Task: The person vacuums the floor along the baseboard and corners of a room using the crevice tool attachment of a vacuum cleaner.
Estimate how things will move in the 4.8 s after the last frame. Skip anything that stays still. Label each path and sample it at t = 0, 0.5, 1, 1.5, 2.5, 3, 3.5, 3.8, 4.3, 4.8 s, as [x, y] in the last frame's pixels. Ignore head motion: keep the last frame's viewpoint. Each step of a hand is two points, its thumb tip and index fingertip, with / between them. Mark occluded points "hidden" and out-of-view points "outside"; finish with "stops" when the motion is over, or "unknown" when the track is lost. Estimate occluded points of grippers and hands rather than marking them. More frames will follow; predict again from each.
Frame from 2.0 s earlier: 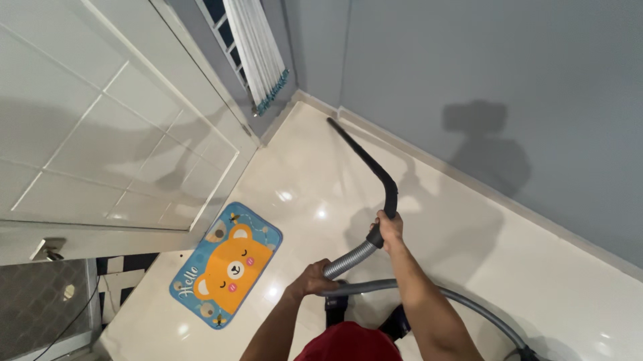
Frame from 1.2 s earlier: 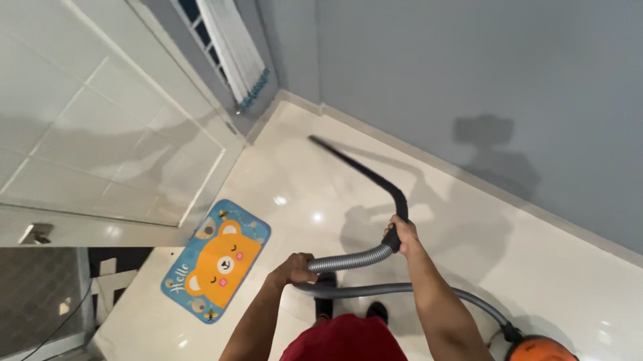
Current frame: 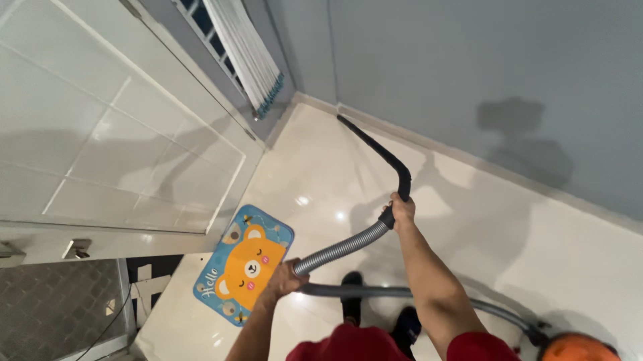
black vacuum wand with crevice tool: [385, 153] [425, 201] [471, 238] [449, 239] [450, 210] [428, 201] [404, 196] [412, 170] [405, 159] [481, 228]
grey ribbed vacuum hose: [301, 269] [313, 275] [319, 288] [318, 298] [315, 300] [316, 291] [313, 283] [296, 273] [298, 272] [337, 276]
left hand: [306, 278]/[301, 270] [314, 289]/[309, 279] [319, 301]/[317, 284] [325, 311]/[318, 293] [322, 313]/[314, 300] [323, 303]/[316, 290] [317, 292]/[312, 280] [305, 283]/[301, 273] [304, 280]/[299, 274] [342, 289]/[337, 275]
right hand: [392, 195]/[394, 198] [432, 256]/[433, 260] [470, 295]/[470, 299] [465, 302]/[465, 305] [456, 259]/[457, 260] [451, 249]/[452, 253] [437, 243]/[438, 245] [423, 219]/[425, 222] [414, 200]/[416, 203] [488, 284]/[488, 288]

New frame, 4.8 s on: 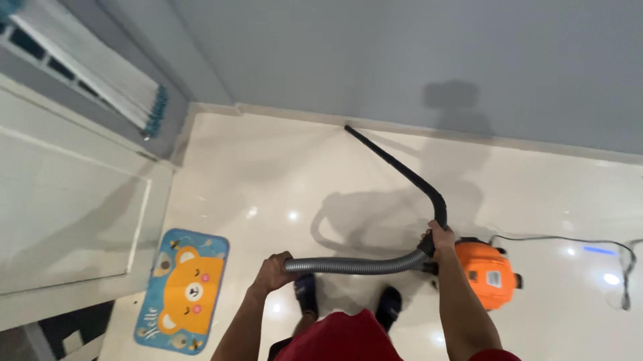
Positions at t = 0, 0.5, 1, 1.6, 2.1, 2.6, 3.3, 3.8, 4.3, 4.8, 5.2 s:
black vacuum wand with crevice tool: [409, 174] [480, 191] [525, 208] [440, 213] [471, 234] [488, 257] [409, 244] [370, 226] [412, 196] [325, 206] [392, 175]
grey ribbed vacuum hose: [291, 266] [326, 270] [328, 275] [308, 280] [310, 263] [309, 272] [300, 304] [284, 329] [274, 315] [267, 302] [271, 304]
left hand: [298, 276]/[291, 265] [328, 281]/[329, 264] [332, 282]/[326, 270] [312, 285]/[306, 273] [316, 272]/[310, 262] [314, 281]/[309, 267] [307, 308]/[300, 292] [287, 327]/[283, 312] [283, 318]/[273, 300] [268, 303]/[269, 286] [278, 312]/[274, 292]
right hand: [429, 223]/[431, 226] [498, 237]/[498, 242] [518, 247]/[516, 251] [467, 260]/[467, 264] [480, 292]/[479, 293] [486, 316]/[486, 317] [443, 300]/[444, 300] [404, 270]/[407, 268] [411, 241]/[413, 243] [365, 245]/[366, 244] [387, 216]/[389, 219]

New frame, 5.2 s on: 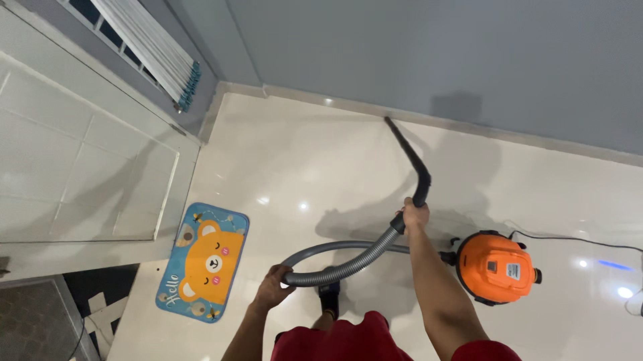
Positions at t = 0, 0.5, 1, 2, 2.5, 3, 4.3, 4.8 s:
black vacuum wand with crevice tool: [413, 158] [342, 144] [316, 146] [497, 177] [565, 210] [557, 221] outside outside
grey ribbed vacuum hose: [288, 278] [284, 290] [308, 263] [340, 237] [384, 211] [387, 203] [511, 191] [558, 210]
orange vacuum cleaner canister: [495, 268] [495, 268] [495, 268] [495, 268] [495, 268] [495, 268] [525, 251] [566, 262]
left hand: [294, 285]/[291, 267] [288, 301]/[287, 284] [303, 276]/[298, 263] [377, 257]/[381, 275] [353, 191]/[371, 190] [356, 175]/[369, 176] [509, 169]/[516, 179] [569, 186]/[575, 199]
right hand: [405, 199]/[407, 203] [348, 190]/[356, 188] [337, 186]/[344, 172] [484, 213]/[486, 216] [554, 257]/[551, 258] [555, 271]/[552, 272] outside outside

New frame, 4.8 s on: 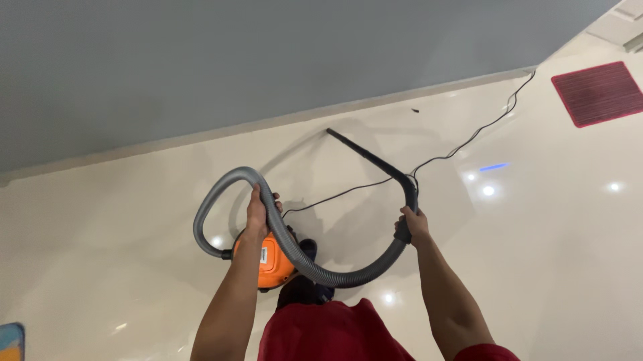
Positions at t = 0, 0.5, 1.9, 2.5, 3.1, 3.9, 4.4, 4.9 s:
black vacuum wand with crevice tool: [383, 164] [380, 173] [421, 163] [472, 156] [448, 157] [404, 195] [427, 225] [406, 229]
grey ribbed vacuum hose: [269, 206] [281, 207] [265, 240] [308, 252] [310, 257] [278, 294] [295, 306] [308, 329]
orange vacuum cleaner canister: [264, 258] [214, 267] [223, 281] [213, 273] stops
left hand: [255, 183]/[270, 192] [274, 190]/[284, 194] [254, 231]/[267, 236] [296, 250]/[304, 250] [299, 254]/[307, 255] [270, 289]/[281, 292] [291, 303]/[300, 305] [306, 327]/[314, 330]
right hand: [403, 208]/[405, 209] [398, 217]/[399, 218] [439, 206]/[439, 209] [488, 199]/[487, 201] [467, 199]/[469, 200] [435, 241]/[437, 242] [468, 278]/[467, 279] [459, 274]/[459, 275]

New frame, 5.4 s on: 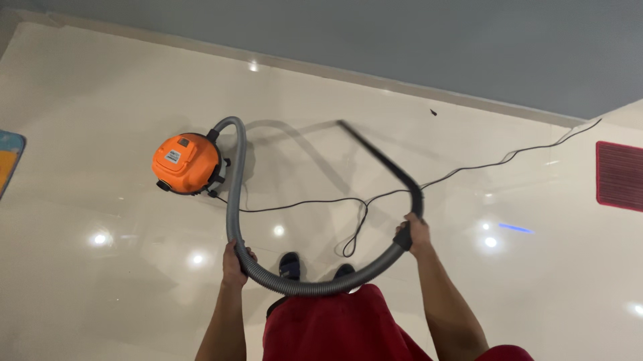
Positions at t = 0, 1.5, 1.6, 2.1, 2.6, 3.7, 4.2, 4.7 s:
black vacuum wand with crevice tool: [392, 166] [360, 125] [364, 116] [314, 115] [298, 91] [384, 116] [451, 125] [504, 139]
grey ribbed vacuum hose: [235, 241] [219, 213] [217, 210] [228, 191] [195, 197] [273, 186] [289, 190] [316, 197]
left hand: [233, 237]/[244, 241] [219, 208]/[222, 208] [217, 207]/[220, 208] [228, 191]/[233, 193] [191, 201]/[203, 202] [274, 185]/[283, 190] [286, 188]/[301, 199] [316, 198]/[323, 205]
right hand: [406, 215]/[407, 218] [366, 164]/[369, 167] [366, 158]/[368, 161] [343, 149]/[344, 153] [311, 131]/[315, 134] [393, 164]/[400, 166] [459, 173]/[462, 177] [505, 184]/[506, 188]

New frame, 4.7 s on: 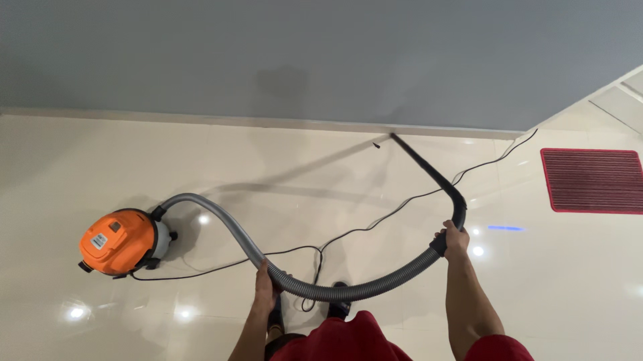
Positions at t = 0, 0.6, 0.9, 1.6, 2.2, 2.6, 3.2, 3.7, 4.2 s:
black vacuum wand with crevice tool: [436, 175] [376, 179] [362, 184] [355, 199] [395, 219] [345, 228] [393, 236] [378, 258] [439, 274]
grey ribbed vacuum hose: [261, 261] [262, 257] [272, 250] [256, 255] [241, 260] [245, 268] [252, 279] [294, 299] [315, 322]
orange vacuum cleaner canister: [120, 242] [120, 242] [120, 242] [120, 242] [120, 242] [120, 242] [119, 228] [149, 236] [174, 252]
left hand: [262, 260]/[272, 264] [263, 258]/[271, 262] [274, 249]/[280, 252] [258, 257]/[265, 258] [247, 261]/[252, 264] [253, 269]/[256, 275] [262, 278]/[264, 281] [302, 300]/[302, 304] [323, 321]/[323, 324]
right hand: [444, 220]/[447, 223] [386, 226]/[389, 226] [382, 231]/[387, 230] [364, 247]/[371, 246] [383, 256]/[392, 257] [350, 280]/[358, 277] [388, 284]/[397, 283] [392, 311]/[398, 307] [444, 326]/[451, 324]

